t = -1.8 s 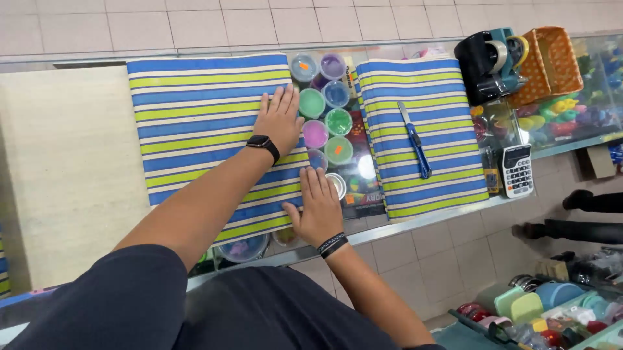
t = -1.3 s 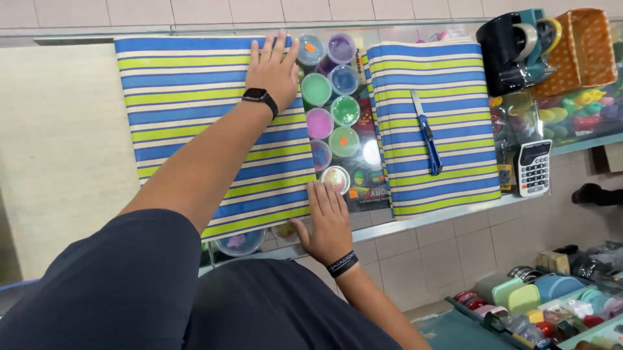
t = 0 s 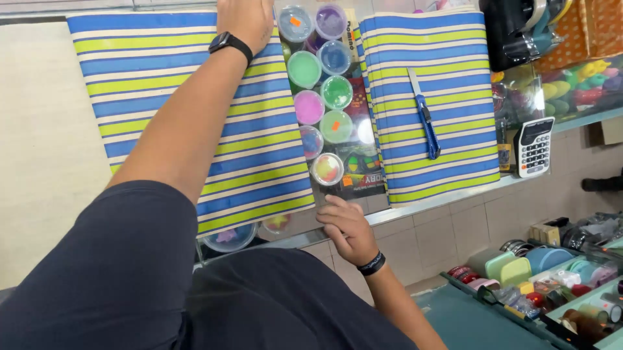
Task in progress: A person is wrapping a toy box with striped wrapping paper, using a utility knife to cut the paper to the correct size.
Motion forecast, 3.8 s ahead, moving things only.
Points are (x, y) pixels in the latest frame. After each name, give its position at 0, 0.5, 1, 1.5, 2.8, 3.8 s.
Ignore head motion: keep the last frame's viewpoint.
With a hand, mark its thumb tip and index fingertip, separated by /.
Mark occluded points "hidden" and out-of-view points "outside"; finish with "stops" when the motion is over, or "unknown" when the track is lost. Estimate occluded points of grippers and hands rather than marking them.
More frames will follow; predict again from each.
striped wrapping paper with roll: (195, 122) (203, 125) (208, 124) (202, 125) (190, 127) (240, 127)
left hand: outside/(265, 1) (165, 71)/(187, 65) (90, 142)/(83, 117) (119, 175)/(95, 132) (97, 222)/(69, 169) (11, 167)/outside
right hand: (328, 224)/(318, 222) (335, 161)/(334, 176) (302, 127)/(306, 143) (292, 120)/(299, 134) (302, 120)/(313, 123) (344, 109)/(350, 122)

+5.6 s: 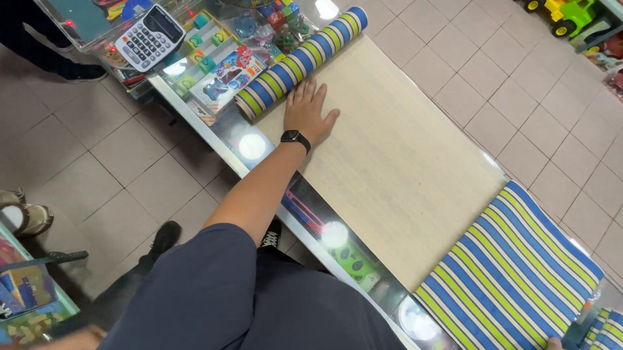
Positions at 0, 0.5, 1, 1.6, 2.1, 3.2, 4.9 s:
striped wrapping paper with roll: (506, 277) (506, 281) (550, 303) (563, 281) (444, 203) (444, 220) (457, 233)
left hand: (339, 109)/(324, 87) (346, 121)/(334, 90) (366, 155)/(363, 122) (385, 187)/(388, 154) (383, 178)/(387, 152) (408, 197)/(417, 170) unknown

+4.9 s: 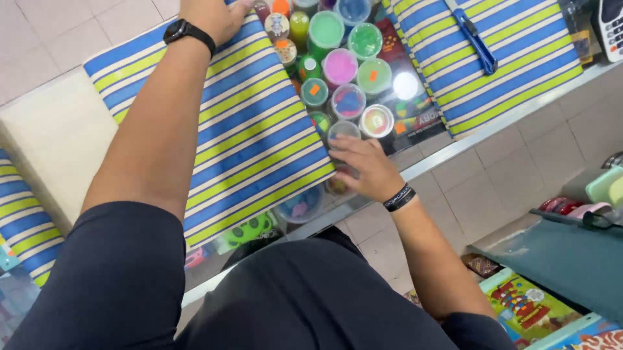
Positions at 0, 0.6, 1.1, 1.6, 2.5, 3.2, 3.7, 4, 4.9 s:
striped wrapping paper with roll: (224, 122) (232, 114) (222, 126) (212, 134) (212, 148) (218, 144) (221, 140) (219, 138) (229, 119)
right hand: (334, 174)/(329, 152) (333, 173)/(328, 153) (348, 163)/(335, 151) (283, 187)/(276, 178) (208, 240)/(185, 228) (206, 240)/(186, 229) (203, 244)/(184, 231) (195, 243)/(185, 230) (263, 135)/(300, 92)

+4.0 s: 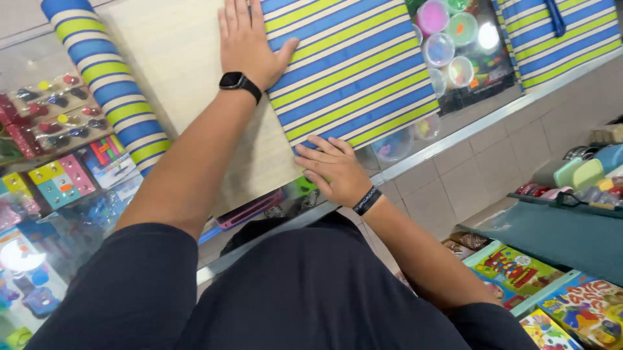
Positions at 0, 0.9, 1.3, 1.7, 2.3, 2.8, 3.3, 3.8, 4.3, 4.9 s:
striped wrapping paper with roll: (346, 60) (339, 50) (336, 47) (344, 38) (361, 43) (366, 36) (350, 47) (361, 45) (366, 52) (364, 67)
blue utility knife: (554, 14) (554, 14) (554, 14) (554, 14) (554, 14) (554, 14) (554, 14) outside (428, 143) (393, 148)
left hand: (298, 35)/outside (352, 42)/outside (397, 44)/(410, 19) (417, 15)/outside outside outside (307, 45)/(282, 25) (314, 96)/(292, 99) (328, 110)/(325, 113) (323, 122)/(323, 122)
right hand: (306, 170)/(294, 157) (370, 69)/(406, 30) (378, 76)/(409, 31) (391, 90)/(421, 40) (425, 121)/(442, 81) (432, 141)/(449, 96) (497, 87)/(485, 78) (535, 17)/(541, 5) (440, 151)/(430, 131) (396, 157)/(397, 140)

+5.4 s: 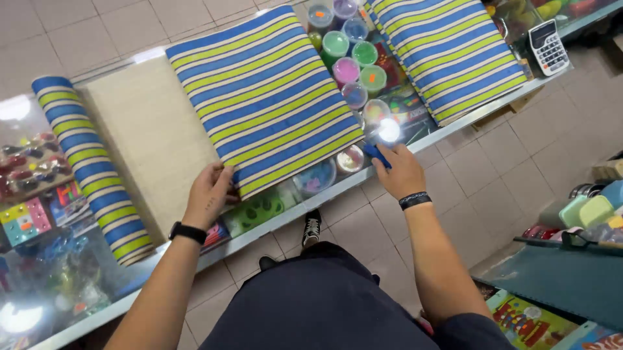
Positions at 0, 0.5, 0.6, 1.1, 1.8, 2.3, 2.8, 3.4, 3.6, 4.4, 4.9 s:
striped wrapping paper with roll: (263, 99) (269, 92) (267, 88) (272, 83) stops
blue utility knife: (374, 153) (379, 145) (377, 143) (379, 136) (375, 121) (375, 113) (363, 99) (357, 91) (358, 89) (357, 83) (352, 84)
left hand: (232, 166)/(230, 163) (351, 125)/(345, 98) (358, 119)/(346, 88) (362, 125)/(341, 87) (361, 127)/(341, 88) (361, 127)/(341, 87) (357, 121)/(340, 88) (351, 113)/(336, 86) (344, 105)/(336, 87) (341, 97)/(318, 59) (345, 104)/(323, 66)
right hand: (374, 160)/(377, 147) (380, 156)/(381, 139) (380, 155)/(380, 141) (382, 147)/(378, 137) (378, 134)/(373, 123) (377, 124)/(374, 114) (365, 109)/(361, 100) (358, 100)/(355, 92) (359, 98)/(355, 90) (358, 96)/(355, 86) (354, 96)/(349, 86)

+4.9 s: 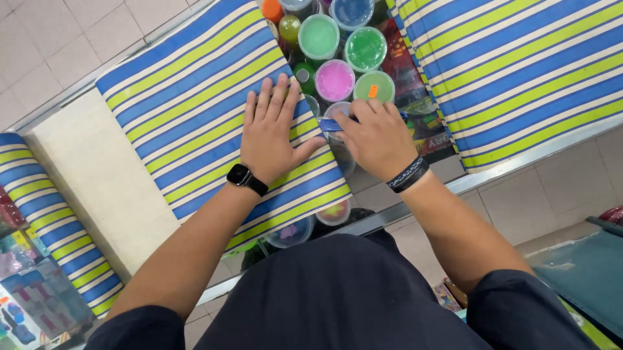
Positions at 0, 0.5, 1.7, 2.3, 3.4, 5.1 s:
blue utility knife: (331, 124) (335, 115) (332, 95) (327, 82) (304, 67) (290, 16)
left hand: (328, 140)/(297, 84) (317, 122)/(295, 83) (317, 118)/(289, 62) (315, 116)/(287, 60) (304, 91)/(259, 9) (306, 96)/(262, 13)
right hand: (339, 130)/(334, 113) (342, 120)/(339, 104) (338, 100)/(340, 86) (335, 87)/(336, 74) (315, 72)/(311, 53) (300, 21)/outside

